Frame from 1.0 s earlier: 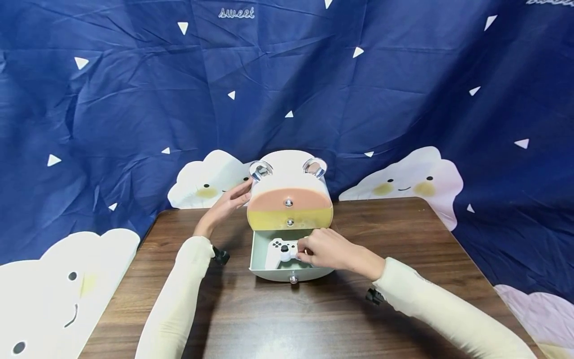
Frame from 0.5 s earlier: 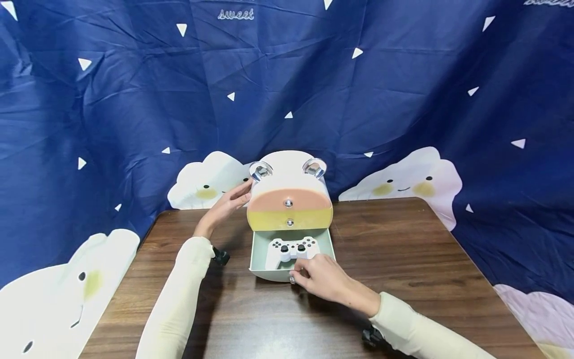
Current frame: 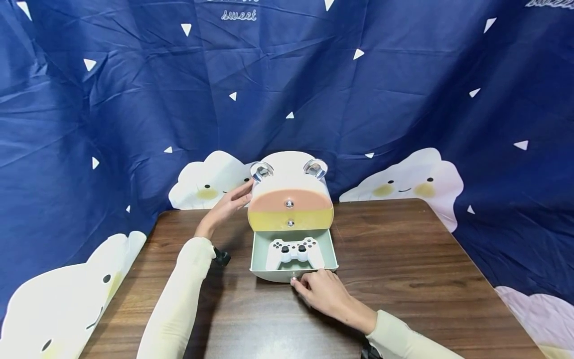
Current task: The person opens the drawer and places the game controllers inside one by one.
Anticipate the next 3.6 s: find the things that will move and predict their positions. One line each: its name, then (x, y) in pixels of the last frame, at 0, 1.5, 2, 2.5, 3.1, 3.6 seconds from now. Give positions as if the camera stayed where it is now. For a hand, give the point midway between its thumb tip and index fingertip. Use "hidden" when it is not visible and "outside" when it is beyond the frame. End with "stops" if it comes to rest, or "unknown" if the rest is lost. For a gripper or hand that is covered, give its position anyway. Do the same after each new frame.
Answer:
white game controller: (294, 248) (294, 240) (293, 235) (292, 233) hidden hidden
mint green drawer: (293, 262) (294, 253) (293, 246) (292, 240) (292, 237) (292, 236)
right hand: (304, 287) (303, 274) (301, 263) (301, 252) (299, 246) (299, 246)

